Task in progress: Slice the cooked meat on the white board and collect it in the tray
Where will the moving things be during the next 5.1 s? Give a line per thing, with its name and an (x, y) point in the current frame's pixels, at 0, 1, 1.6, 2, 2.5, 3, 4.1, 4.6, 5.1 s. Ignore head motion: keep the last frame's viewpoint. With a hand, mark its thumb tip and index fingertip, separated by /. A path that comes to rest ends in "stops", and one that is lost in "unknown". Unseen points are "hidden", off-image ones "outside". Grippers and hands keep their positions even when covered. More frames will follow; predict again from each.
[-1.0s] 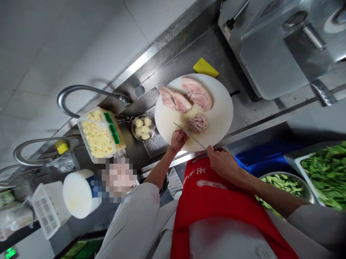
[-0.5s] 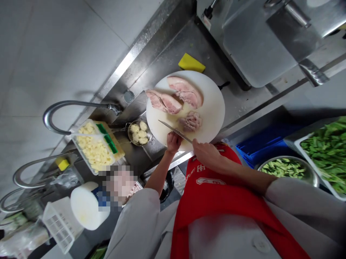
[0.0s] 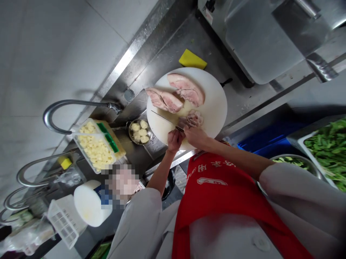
steel cleaver with black handle: (170, 122) hidden (183, 136) (169, 125) (181, 136) (170, 127) (173, 131) (169, 125) (174, 133)

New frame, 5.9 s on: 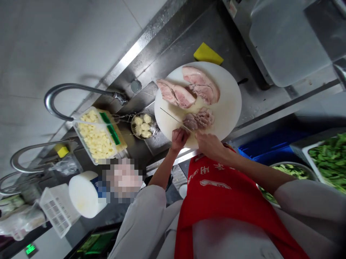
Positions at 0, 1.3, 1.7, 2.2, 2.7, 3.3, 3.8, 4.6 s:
steel cleaver with black handle: (181, 123) (186, 134) (178, 127) (175, 125) (184, 134) (191, 138) (180, 130) (184, 132)
right hand: (200, 139)/(197, 134) (205, 149)/(202, 147) (202, 146)/(198, 142) (190, 136)/(190, 132) (206, 148)/(203, 145) (211, 152)/(208, 149) (203, 143)/(200, 141) unknown

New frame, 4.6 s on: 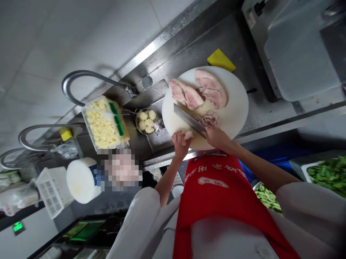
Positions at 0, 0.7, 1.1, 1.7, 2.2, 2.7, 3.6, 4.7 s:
steel cleaver with black handle: (189, 131) (192, 134) (191, 137) (188, 136) (181, 129) (179, 129) (177, 129) (196, 132)
left hand: (190, 138)/(186, 135) (190, 140)/(191, 138) (189, 139)/(190, 138) (190, 139)/(190, 139) (190, 139)/(191, 136) (189, 139)/(190, 136) (187, 138)/(188, 135) (194, 144)/(192, 140)

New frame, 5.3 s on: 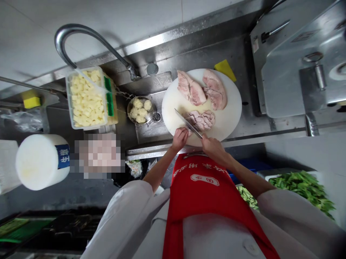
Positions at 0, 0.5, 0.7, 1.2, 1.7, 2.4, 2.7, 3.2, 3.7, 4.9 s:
steel cleaver with black handle: (191, 127) (190, 133) (182, 121) (181, 125) (182, 124) (185, 127) (187, 128) (186, 125) (181, 119) (206, 115)
right hand: (202, 142)/(203, 140) (205, 147)/(202, 143) (196, 139)/(196, 135) (200, 139)/(197, 137) (196, 138)/(197, 137) (198, 140)/(200, 138) (200, 142)/(203, 140) (197, 138)/(200, 137) (191, 129)/(194, 129) (215, 133)/(218, 130)

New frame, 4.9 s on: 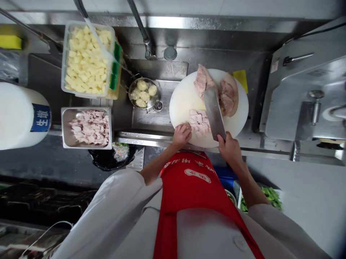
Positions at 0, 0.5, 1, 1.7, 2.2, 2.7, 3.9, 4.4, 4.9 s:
steel cleaver with black handle: (215, 117) (236, 143) (211, 145) (203, 139) (102, 144) (142, 121) (218, 150) (216, 145) (220, 147)
pile of cooked pork slices: (200, 122) (200, 122) (211, 123) (199, 113) (70, 135) (83, 129) hidden hidden hidden
left hand: (192, 133)/(192, 131) (205, 140)/(204, 128) (221, 133)/(219, 121) (209, 128)/(207, 116) (80, 129)/(74, 125) (65, 136)/(66, 132) (190, 113)/(191, 111) (85, 131)/(83, 130) (195, 122)/(199, 121)
right hand: (219, 137)/(221, 135) (233, 158)/(236, 165) (206, 148)/(209, 154) (198, 148)/(197, 146) (106, 147)/(107, 147) (150, 137)/(157, 138) (219, 162)/(220, 166) (215, 155)/(218, 160) (219, 156)/(220, 161)

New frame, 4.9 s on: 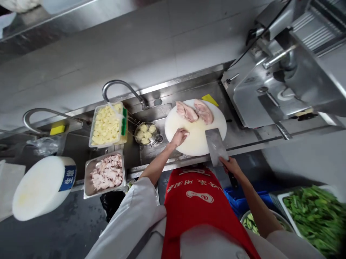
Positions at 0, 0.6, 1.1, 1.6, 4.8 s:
steel cleaver with black handle: (217, 149) (204, 147) (206, 145) (210, 146) (196, 147)
small scrap of pork: (187, 133) hidden hidden (195, 141) (185, 139)
left hand: (188, 136)/(190, 134) (192, 145)/(189, 133) (193, 150)/(193, 138) (197, 140)/(196, 139) (185, 141)/(188, 142)
right hand: (219, 157)/(224, 162) (205, 154)/(207, 160) (204, 152)/(205, 158) (210, 154)/(212, 160) (200, 156)/(202, 160)

